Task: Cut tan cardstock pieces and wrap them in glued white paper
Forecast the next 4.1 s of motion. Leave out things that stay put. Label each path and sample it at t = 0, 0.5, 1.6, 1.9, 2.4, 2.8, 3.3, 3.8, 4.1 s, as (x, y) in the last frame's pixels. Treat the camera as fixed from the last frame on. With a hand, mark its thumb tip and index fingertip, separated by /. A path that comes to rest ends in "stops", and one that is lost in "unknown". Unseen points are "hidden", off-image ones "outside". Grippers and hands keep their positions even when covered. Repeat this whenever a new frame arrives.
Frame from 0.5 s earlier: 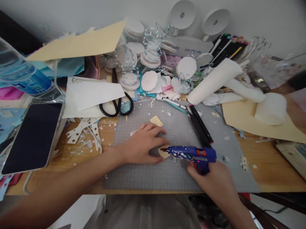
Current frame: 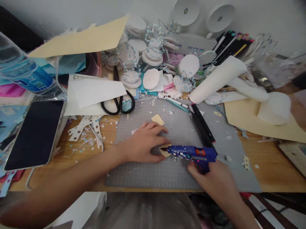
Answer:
blue hot glue gun: (194, 155) (197, 158) (204, 162) (207, 162) (209, 160) (209, 160) (208, 157) (203, 152) (203, 152)
left hand: (165, 158)/(171, 145) (164, 158)/(171, 145) (163, 160)/(171, 144) (162, 160)/(171, 145) (162, 161)/(172, 145) (162, 158)/(169, 153) (161, 158)/(166, 154) (160, 157)/(167, 154) (161, 160)/(164, 156)
right hand: (192, 160)/(193, 160) (194, 163)/(197, 164) (203, 165)/(204, 162) (207, 165)/(208, 164) (209, 165)/(210, 166) (208, 164)/(210, 165) (206, 163)/(209, 165) (202, 157)/(204, 157) (202, 157)/(204, 158)

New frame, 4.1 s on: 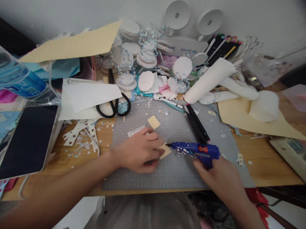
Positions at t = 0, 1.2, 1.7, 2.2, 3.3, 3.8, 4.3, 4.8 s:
blue hot glue gun: (198, 151) (192, 152) (190, 153) (215, 156) hidden hidden (251, 142) (248, 142)
tan cardstock piece: (165, 151) (163, 151) (163, 151) (165, 148) (161, 147) (165, 146) (164, 141) (158, 132)
left hand: (158, 162)/(161, 157) (151, 149)/(155, 149) (143, 129)/(147, 139) (144, 128)/(148, 138) (161, 158)/(156, 143) (162, 150)/(157, 147) (162, 142)/(157, 145) (153, 128)/(151, 136)
right hand: (198, 156)/(199, 157) (193, 156)/(192, 150) (192, 158)/(190, 152) (201, 161)/(209, 178) unknown

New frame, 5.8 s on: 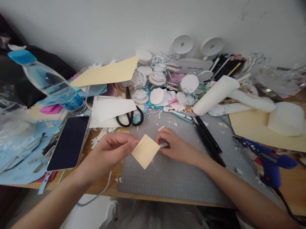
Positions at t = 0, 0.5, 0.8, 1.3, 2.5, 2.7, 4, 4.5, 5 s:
tan cardstock piece: (145, 151) (157, 141) (161, 142) (167, 154) (192, 123) (220, 120) (164, 151) (161, 152) (165, 152)
small white paper with jagged edge: (163, 144) (188, 133) (177, 143) (171, 151) (167, 143) (165, 144) (163, 148) (160, 147) (165, 145)
left hand: (139, 143)/(142, 154) (154, 135)/(155, 143) (160, 136)/(161, 145) (164, 148)/(161, 158) (166, 148)/(163, 147) (164, 148)/(163, 146) (160, 146)/(163, 150) (159, 144)/(162, 148) (165, 150)/(170, 155)
right hand: (159, 147)/(158, 146) (185, 127)/(181, 132) (173, 139)/(174, 137) (171, 143)/(169, 148) (197, 122)/(199, 127) (215, 120)/(219, 119) (178, 154)/(171, 152) (172, 158)/(167, 158) (171, 152)/(171, 143)

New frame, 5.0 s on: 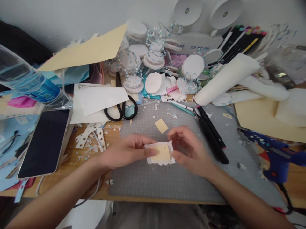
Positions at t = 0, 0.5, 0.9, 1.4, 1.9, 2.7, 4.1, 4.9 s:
tan cardstock piece: (161, 153) (163, 150) (174, 135) (194, 121) (182, 142) (161, 146) (163, 152) (163, 154)
small white paper with jagged edge: (161, 154) (164, 151) (175, 137) (194, 122) (181, 144) (161, 148) (163, 154) (163, 155)
left hand: (161, 151)/(168, 156) (161, 145)/(157, 150) (173, 180)/(182, 156) (179, 214)/(183, 175) (164, 225)/(168, 211) (159, 143)/(160, 139) (157, 149)/(162, 140) (159, 153)/(163, 145)
right hand: (169, 153)/(169, 142) (166, 149)/(170, 149) (177, 135)/(181, 140) (199, 124)/(195, 124) (189, 146)/(184, 141) (166, 143)/(164, 139) (170, 149)/(168, 140) (169, 151)/(169, 148)

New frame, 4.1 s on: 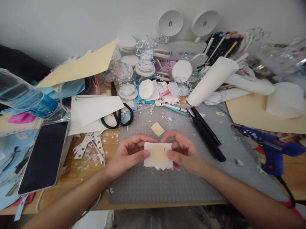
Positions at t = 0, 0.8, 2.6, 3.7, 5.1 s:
blue hot glue gun: (270, 145) (270, 145) (273, 148) (231, 167) (200, 160)
tan cardstock piece: (158, 155) (159, 157) (152, 170) (156, 161) (155, 156)
small white paper with jagged edge: (158, 156) (159, 158) (152, 170) (154, 160) (154, 157)
left hand: (152, 152)/(156, 143) (155, 156)/(158, 148) (151, 193)/(161, 170) (160, 187)/(161, 161) (152, 173)/(158, 158)
right hand: (165, 151)/(163, 143) (164, 153)/(164, 150) (264, 161)/(275, 159) (218, 176)/(228, 184) (194, 164)/(196, 159)

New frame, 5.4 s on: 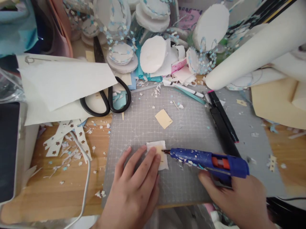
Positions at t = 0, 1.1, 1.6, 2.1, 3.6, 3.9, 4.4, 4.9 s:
blue hot glue gun: (211, 163) (214, 165) (213, 166) (214, 165) (216, 175) (252, 190) outside (301, 164)
tan cardstock piece: (159, 155) (159, 155) (159, 155) (159, 155) (159, 156) (159, 156) (163, 167) (165, 171)
small white paper with jagged edge: (158, 155) (158, 155) (158, 155) (158, 155) (158, 156) (158, 156) (162, 166) (163, 171)
left hand: (155, 176)/(163, 157) (156, 175)/(163, 158) (155, 174)/(163, 157) (156, 174)/(163, 157) (155, 175)/(163, 157) (151, 176)/(162, 159) (155, 181)/(163, 172) (160, 191)/(168, 179)
right hand: (205, 166)/(205, 159) (209, 165)/(206, 160) (210, 168)/(205, 163) (209, 166)/(205, 161) (213, 174)/(212, 168) (221, 180)/(226, 172) (270, 159)/(286, 154) (271, 212)/(278, 196)

